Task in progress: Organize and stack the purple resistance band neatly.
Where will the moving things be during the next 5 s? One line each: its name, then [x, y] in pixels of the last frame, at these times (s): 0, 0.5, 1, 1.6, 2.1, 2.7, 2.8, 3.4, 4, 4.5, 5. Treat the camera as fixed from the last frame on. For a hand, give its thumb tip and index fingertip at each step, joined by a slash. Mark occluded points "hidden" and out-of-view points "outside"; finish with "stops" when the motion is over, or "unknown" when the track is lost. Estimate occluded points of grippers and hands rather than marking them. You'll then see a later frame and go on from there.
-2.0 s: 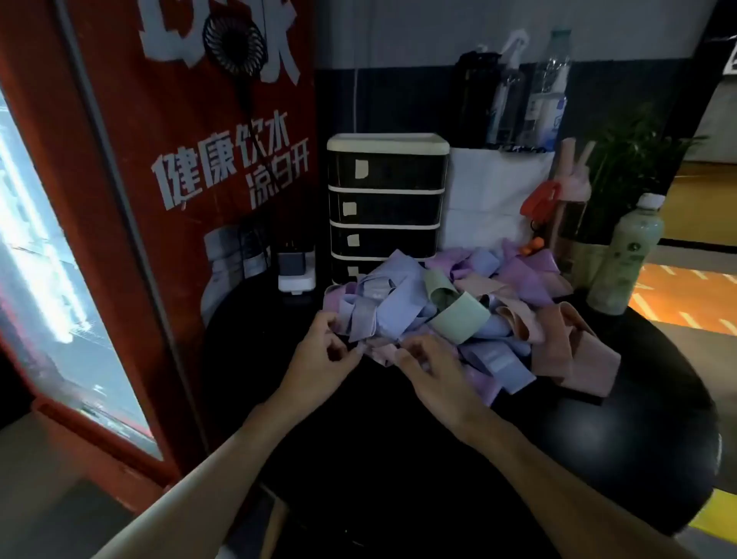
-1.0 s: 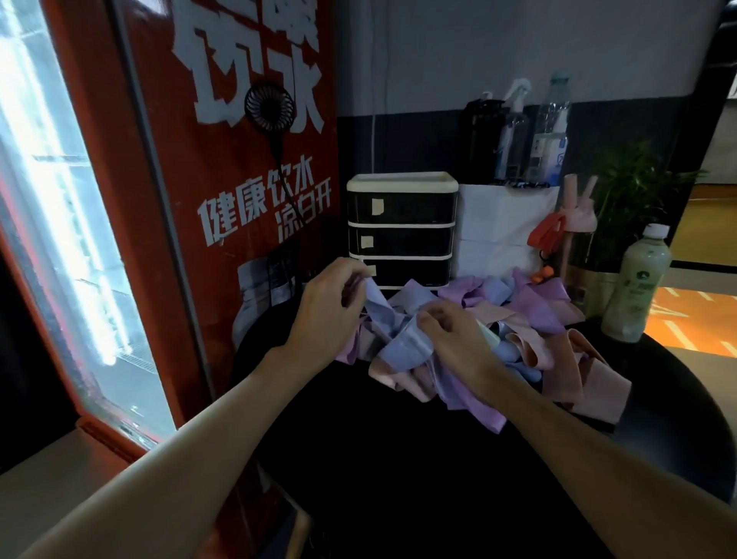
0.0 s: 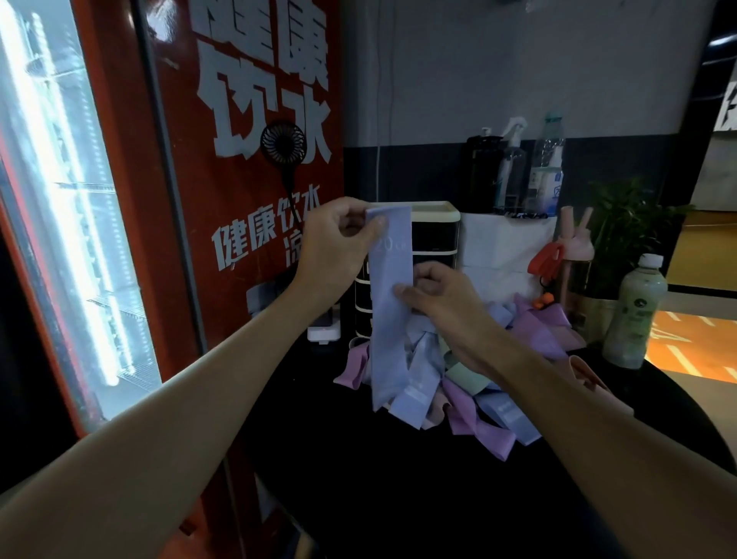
lavender resistance band: [390, 305] [367, 344] [417, 464] [479, 516] stops
lavender resistance band: [419, 390] [419, 390] [419, 390] [419, 390] [419, 390] [422, 386] [422, 385] [427, 364] [455, 402] [492, 417] [501, 360]
left hand: [383, 219]/[386, 215] [338, 234]/[336, 242] [304, 401]/[301, 390] [362, 482]/[364, 480] [399, 488]/[393, 488] [401, 404]/[382, 422] [397, 402]/[389, 413] [402, 362]/[404, 360] [423, 369]/[432, 356] [456, 385]/[458, 390] [443, 343]/[440, 341]
right hand: [398, 286]/[400, 285] [385, 381]/[371, 371] [507, 482]/[508, 488] [583, 512]/[584, 518] [545, 505]/[543, 508] [470, 490]/[476, 490] [469, 488]/[477, 488] [445, 384]/[438, 402] [465, 395]/[446, 379] [510, 409]/[499, 415] [566, 358]/[558, 361]

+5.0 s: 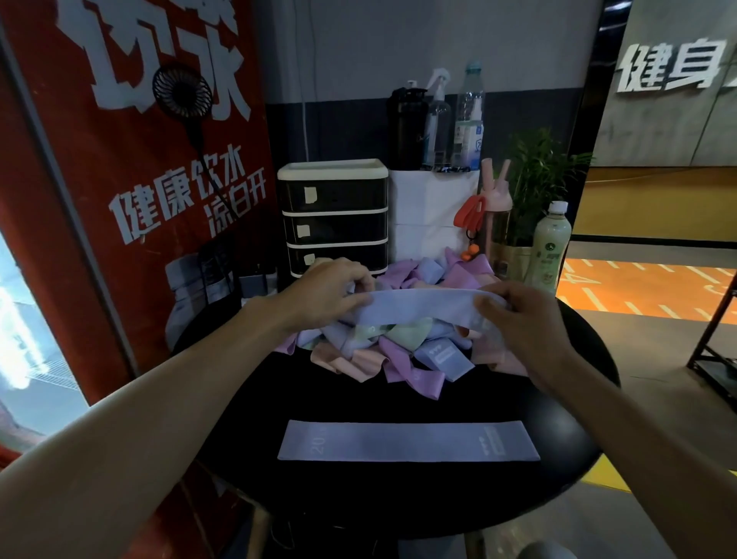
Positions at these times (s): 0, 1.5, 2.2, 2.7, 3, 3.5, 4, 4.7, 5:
lavender resistance band: [424, 307] [402, 429] [399, 447] [400, 451] [414, 451] [421, 444] stops
lavender resistance band: [446, 357] [446, 357] [446, 357] [446, 357] [446, 357] [446, 357] [444, 359] [470, 294] [476, 289]
left hand: [371, 297]/[369, 295] [298, 405]/[298, 399] [313, 424]/[314, 415] [326, 455]/[326, 431] [393, 433]/[389, 419] [430, 444]/[423, 434] [430, 442]/[425, 432] [443, 302]/[442, 296] [464, 281]/[470, 266]
right hand: [481, 298]/[474, 302] [509, 400]/[517, 402] [502, 430]/[498, 421] [503, 460]/[497, 434] [505, 457]/[504, 446] [452, 363]/[464, 371] [453, 370]/[467, 357] [496, 270]/[497, 239] [508, 268]/[505, 229]

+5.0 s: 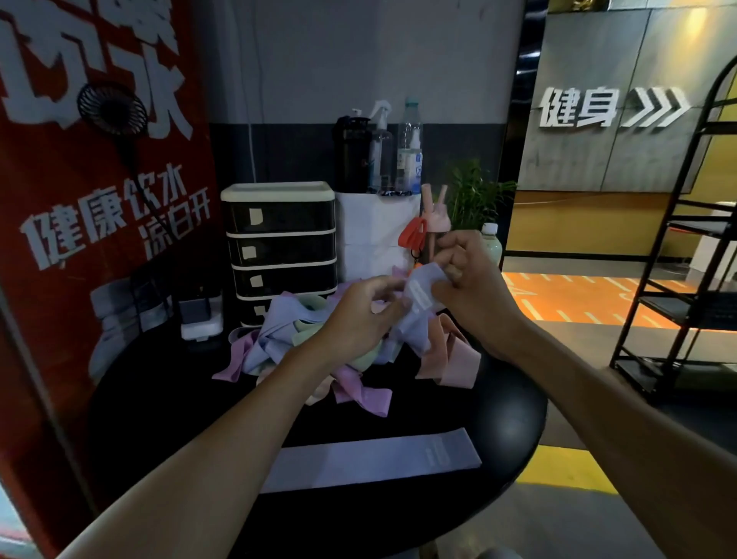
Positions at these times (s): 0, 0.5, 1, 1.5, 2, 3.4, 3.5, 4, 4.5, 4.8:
lavender resistance band: [416, 307] [422, 303] [406, 319] [391, 351] [367, 418] [356, 463] stops
left hand: [405, 300]/[410, 286] [414, 304]/[398, 303] [404, 311]/[393, 318] [361, 366]/[366, 353] [290, 430]/[309, 403] [259, 493]/[259, 452] [256, 491]/[257, 454] [261, 493]/[263, 466] [256, 415]/[260, 421] [260, 421]/[259, 407]
right hand: [442, 287]/[437, 251] [446, 276]/[450, 239] [469, 264]/[456, 248] [477, 293]/[466, 284] [459, 363]/[454, 345] [455, 474]/[445, 438] [453, 469]/[447, 434] [457, 471]/[448, 452] [397, 416]/[395, 413] [300, 338]/[303, 337]

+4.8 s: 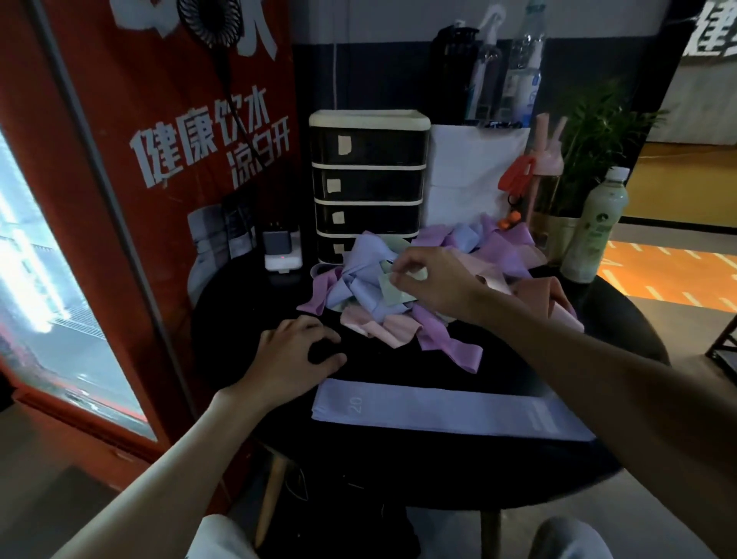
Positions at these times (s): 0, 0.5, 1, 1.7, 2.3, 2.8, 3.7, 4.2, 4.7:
lavender resistance band: [366, 254] [362, 254] [371, 239] [439, 245] [443, 280] [438, 291] [463, 305] [449, 330] [451, 392]
left hand: [346, 355]/[342, 341] [341, 352]/[339, 334] [332, 341]/[334, 332] [384, 238]/[390, 221] [425, 274]/[426, 282] [402, 272]/[401, 283] [372, 255]/[374, 251] [340, 285]/[337, 271] [331, 356]/[322, 341]
right hand: [391, 277]/[393, 277] [357, 251]/[358, 232] [378, 221]/[371, 213] [440, 212]/[432, 201] [470, 242]/[458, 223] [476, 276]/[466, 270] [530, 322]/[547, 340] [559, 348]/[550, 340] [563, 380]/[565, 370]

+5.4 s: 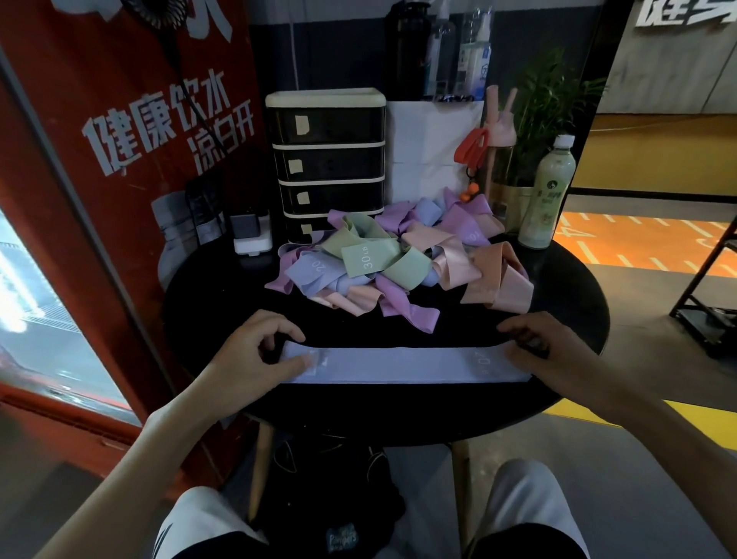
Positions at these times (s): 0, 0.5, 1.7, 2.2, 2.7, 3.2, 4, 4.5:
lavender resistance band: [316, 271] [316, 271] [316, 271] [313, 265] [309, 229] [322, 222] [353, 216] [350, 227]
left hand: [315, 362]/[304, 342] [307, 381]/[308, 348] [288, 270]/[278, 298] [292, 267]/[285, 285] [276, 182]/[282, 189] [325, 135]/[340, 133] [316, 82]/[324, 74] [315, 94]/[325, 89]
right hand: [504, 349]/[497, 332] [508, 381]/[497, 358] [340, 351]/[344, 346] [339, 351]/[341, 344] [343, 338]/[347, 343] [343, 175]/[338, 175] [350, 192]/[353, 192] [349, 233]/[346, 230]

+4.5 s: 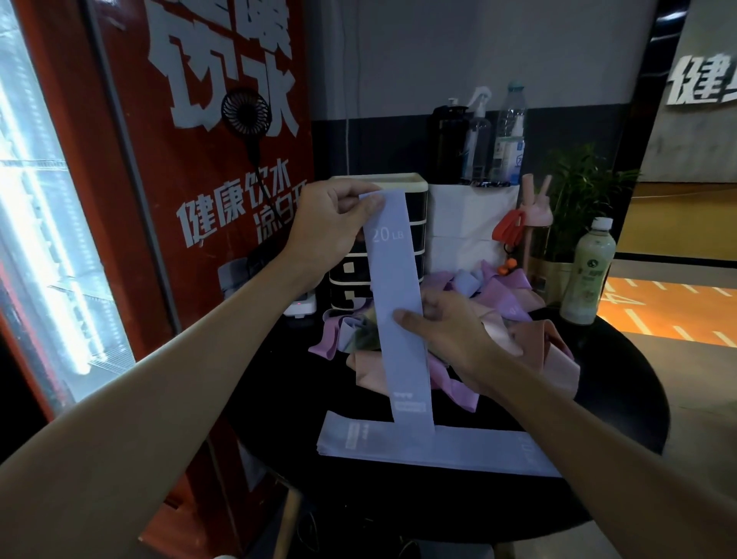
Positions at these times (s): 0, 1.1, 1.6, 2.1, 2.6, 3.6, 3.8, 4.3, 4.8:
lavender resistance band: [398, 309] [409, 349] [439, 424] [444, 444] [444, 445] [427, 445] stops
lavender resistance band: hidden hidden [350, 334] [350, 334] [350, 334] [350, 334] [350, 334] [346, 333] [347, 302]
left hand: [375, 199]/[383, 194] [306, 284]/[310, 281] [330, 389]/[338, 388] [332, 417]/[338, 412] [331, 422]/[339, 420] [323, 373]/[331, 380] [331, 384]/[325, 372] [331, 383]/[323, 366] [321, 372]/[321, 358]
right hand: [396, 312]/[393, 309] [503, 385]/[495, 375] [542, 408]/[554, 412] [545, 421]/[549, 420] [547, 427]/[551, 414] [443, 393]/[444, 401] [376, 363]/[377, 359] [351, 330]/[349, 327] [366, 293]/[359, 295]

